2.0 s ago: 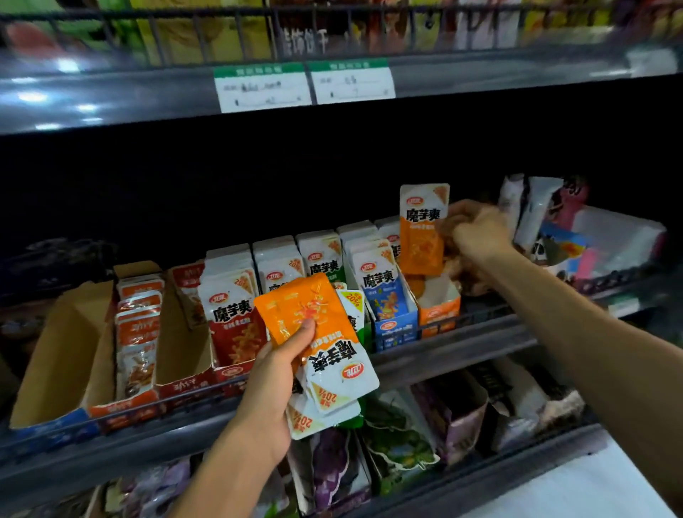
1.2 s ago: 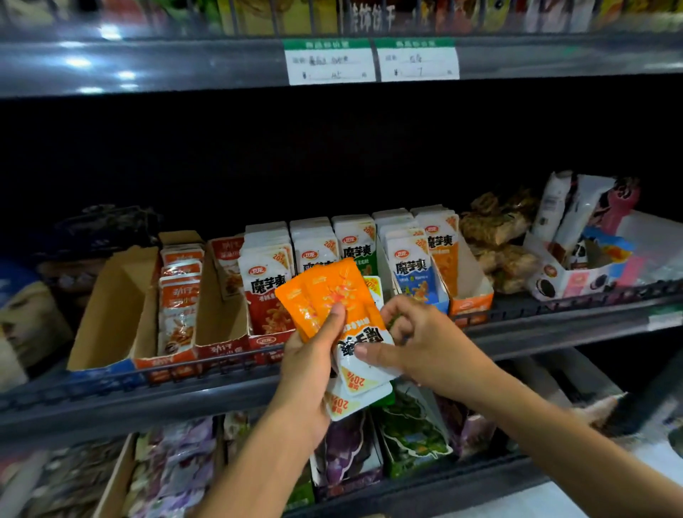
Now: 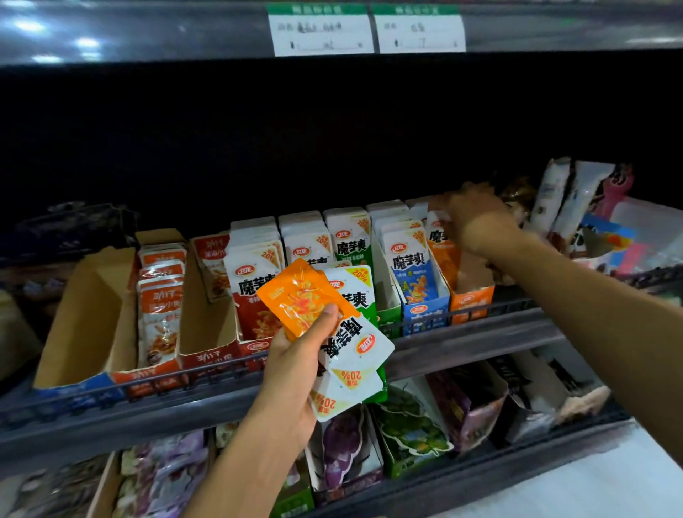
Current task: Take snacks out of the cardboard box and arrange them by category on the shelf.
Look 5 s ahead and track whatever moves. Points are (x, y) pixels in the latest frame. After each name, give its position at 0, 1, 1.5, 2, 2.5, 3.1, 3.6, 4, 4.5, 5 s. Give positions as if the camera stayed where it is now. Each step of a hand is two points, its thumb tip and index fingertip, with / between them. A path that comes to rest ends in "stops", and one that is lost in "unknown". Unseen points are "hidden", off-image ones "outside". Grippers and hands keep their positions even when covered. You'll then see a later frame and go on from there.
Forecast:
orange konjac snack packet: (445, 246) (444, 224) hidden hidden hidden hidden hidden hidden hidden hidden
orange konjac snack packet: (326, 318) (418, 257) (467, 216) (442, 244) (442, 246) hidden hidden hidden hidden hidden
orange konjac snack packet: (329, 379) (338, 337) (345, 336) (339, 339) (347, 325) (438, 247) (456, 217) (461, 215) (446, 250) (446, 233)
green konjac snack packet: (359, 300) (367, 315) (378, 308) (367, 308) (366, 290) (364, 321) (372, 318) (349, 330) (352, 328) (350, 280)
green konjac snack packet: hidden hidden hidden hidden hidden (305, 299) (319, 305) (302, 312) (303, 309) (312, 310)
left hand: (339, 308)/(336, 310) (362, 314)/(351, 305) (368, 316)/(357, 304) (361, 322)/(351, 312) (371, 307)/(366, 299) (370, 325)/(358, 296) (379, 332)/(367, 306) (361, 347)/(348, 313) (361, 350)/(347, 316) (338, 319)/(334, 302)
right hand: (449, 219)/(435, 197) (419, 272)/(429, 254) (472, 201)/(473, 172) (451, 235)/(455, 201) (366, 345)/(383, 319) (484, 230)/(487, 223) (471, 181)/(467, 174) (467, 180)/(464, 182) (446, 218)/(439, 210) (370, 251)/(376, 251)

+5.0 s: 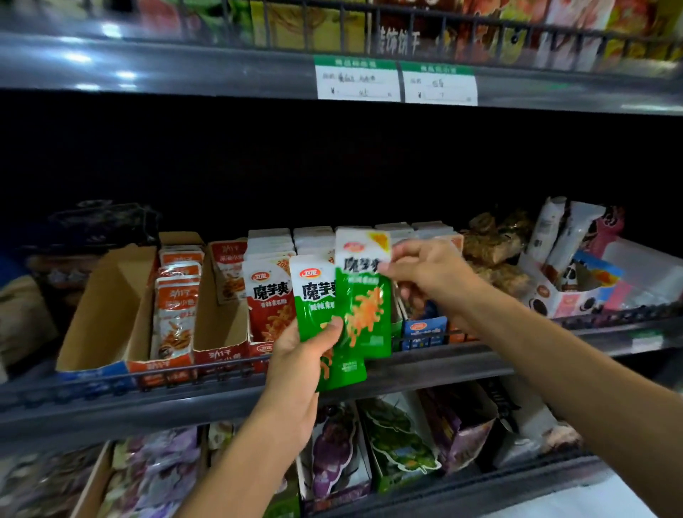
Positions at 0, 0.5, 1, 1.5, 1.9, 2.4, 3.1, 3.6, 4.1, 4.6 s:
green konjac snack packet: (364, 293) (360, 255) (350, 278) (322, 309) (322, 309) hidden hidden hidden hidden hidden
green konjac snack packet: (321, 318) (270, 321) (265, 313) (304, 279) (376, 240) (367, 278) stops
left hand: (347, 328)/(344, 312) (280, 326)/(282, 310) (275, 323)/(278, 308) (281, 328)/(283, 298) (297, 360)/(299, 319) (298, 365)/(300, 321) (226, 483)/(185, 418) outside outside outside
right hand: (380, 268)/(385, 268) (385, 241)/(392, 240) (375, 254)/(389, 236) (331, 260)/(333, 259) (395, 237)/(389, 237) (380, 272)/(389, 256) (322, 468)/(369, 397) outside outside outside

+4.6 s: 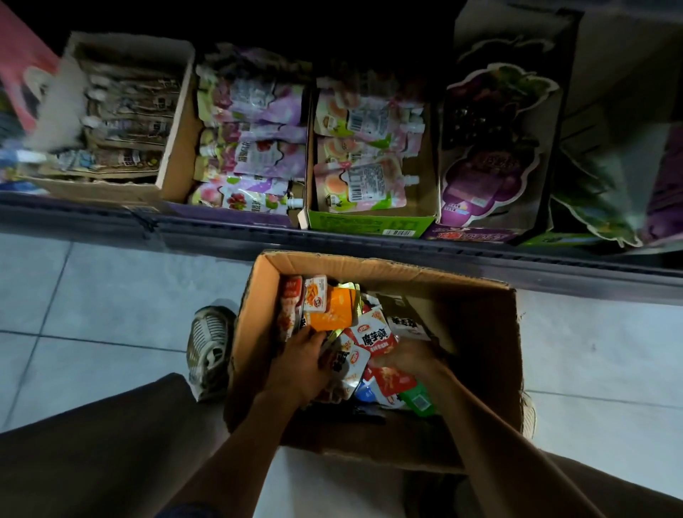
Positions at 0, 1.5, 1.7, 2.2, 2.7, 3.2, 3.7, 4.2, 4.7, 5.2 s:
red konjac snack packet: (382, 350) (611, 248) (618, 269) hidden hidden hidden hidden hidden hidden hidden
green konjac snack packet: (416, 397) (434, 394) (443, 437) hidden hidden hidden hidden hidden hidden hidden
red konjac snack packet: hidden (559, 65) outside hidden hidden hidden hidden hidden hidden hidden
left hand: (342, 363)/(332, 330) (543, 240)/(490, 169) (595, 233)/(527, 162) unknown
right hand: (370, 364)/(383, 357) (537, 203)/(496, 165) (545, 189)/(487, 155) outside unknown

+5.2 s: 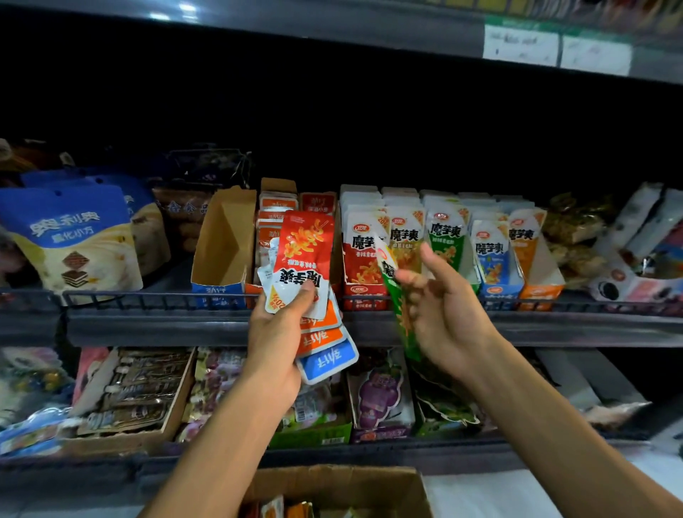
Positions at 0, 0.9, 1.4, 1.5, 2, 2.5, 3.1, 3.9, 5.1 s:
green konjac snack packet: (398, 299) (449, 232) (445, 212) (444, 209) (466, 250) (444, 238) (438, 230) stops
red konjac snack packet: (301, 265) (309, 265) (328, 265) (330, 267) (326, 274) (332, 276) (358, 265) (363, 246) (351, 245)
orange and white fish snack packet: (323, 310) (327, 313) (335, 321) (336, 324) (333, 328) (337, 331) (322, 308) (300, 286) (312, 290)
orange and white fish snack packet: (320, 337) (323, 342) (330, 348) (331, 351) (324, 357) (330, 357) (318, 359) (301, 350) (307, 359)
blue and white fish snack packet: (326, 359) (328, 362) (333, 370) (334, 373) (328, 380) (332, 381) (317, 384) (302, 376) (302, 386)
left hand: (314, 282)/(303, 276) (321, 284)/(308, 277) (335, 289)/(322, 283) (336, 292)/(323, 285) (335, 297)/(321, 288) (340, 301)/(326, 291) (346, 318)/(327, 291) (320, 301)/(302, 282) (332, 312)/(313, 281)
right hand: (406, 263)/(390, 272) (462, 230)/(463, 222) (415, 235)/(407, 208) (410, 239)/(399, 223) (447, 262)/(454, 282) (447, 270)/(444, 271) (362, 259)/(358, 228) (369, 252)/(377, 245) (306, 297)/(312, 281)

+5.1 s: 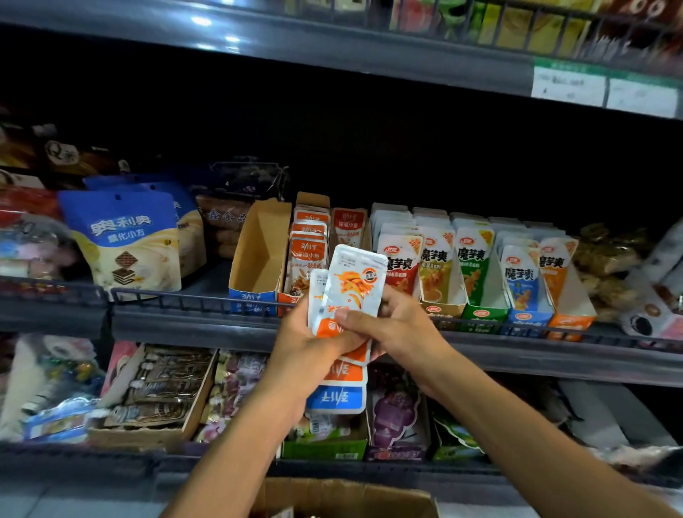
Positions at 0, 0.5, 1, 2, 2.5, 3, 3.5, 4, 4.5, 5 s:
orange and white fish snack packet: (350, 303) (364, 265) (324, 224) (297, 250) (279, 268) hidden hidden hidden hidden hidden
orange and white fish snack packet: (341, 371) (305, 301) (238, 284) (244, 256) (309, 219) (305, 261) (306, 252) (306, 239) (303, 245) (298, 258)
blue and white fish snack packet: (336, 396) (316, 360) (256, 341) (248, 329) (222, 310) (211, 305) (230, 313) (219, 307) (229, 307) (271, 304)
blue and white fish snack packet: hidden (296, 246) (223, 233) (194, 237) (180, 240) (171, 235) (192, 242) (182, 234) (194, 235) (211, 256)
left hand: (368, 326)/(350, 295) (309, 296)/(306, 278) (238, 277)/(235, 262) (227, 269)/(231, 259) (209, 266)/(210, 258) (199, 262)/(201, 254) (221, 271)/(225, 262) (209, 264)/(214, 258) (220, 263)/(223, 257) (250, 276)/(247, 265)
right hand: (343, 310)/(348, 295) (378, 284)/(382, 269) (337, 218)/(336, 195) (256, 232)/(257, 245) (329, 218)/(321, 189) (302, 233)/(292, 212) (289, 296)/(296, 286) (298, 291)/(294, 274) (293, 277)/(293, 280) (283, 316)/(284, 302)

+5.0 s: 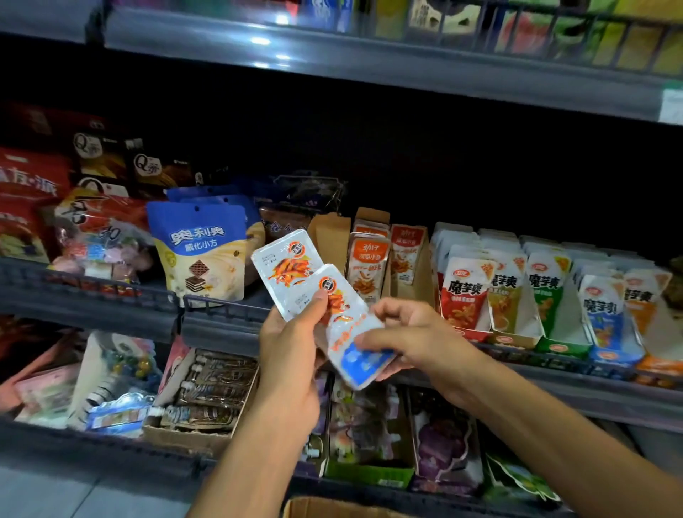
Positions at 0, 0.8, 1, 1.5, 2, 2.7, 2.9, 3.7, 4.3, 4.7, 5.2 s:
blue and white fish snack packet: (348, 326) (451, 362) (449, 354) (351, 203) (328, 246) (317, 223) hidden hidden hidden hidden hidden
blue and white fish snack packet: (290, 273) (395, 344) (397, 335) (279, 285) (266, 273) (309, 280) (311, 280) (328, 246) stops
left hand: (328, 295)/(323, 284) (392, 347)/(401, 337) (405, 342)/(403, 330) (280, 286)/(279, 272) (263, 275)/(262, 258) (298, 276)/(271, 249) (302, 260)/(277, 236) (326, 316)/(323, 297) (328, 324)/(323, 301) (331, 324)/(326, 300) (330, 331)/(324, 296)
right hand: (359, 339)/(359, 323) (474, 358)/(469, 337) (472, 337)/(470, 322) (365, 184)/(369, 171) (337, 221)/(332, 209) (300, 273)/(305, 259) (307, 263)/(299, 245) (343, 229)/(341, 204) (355, 311)/(349, 302) (355, 299)/(352, 283) (360, 300)/(358, 265)

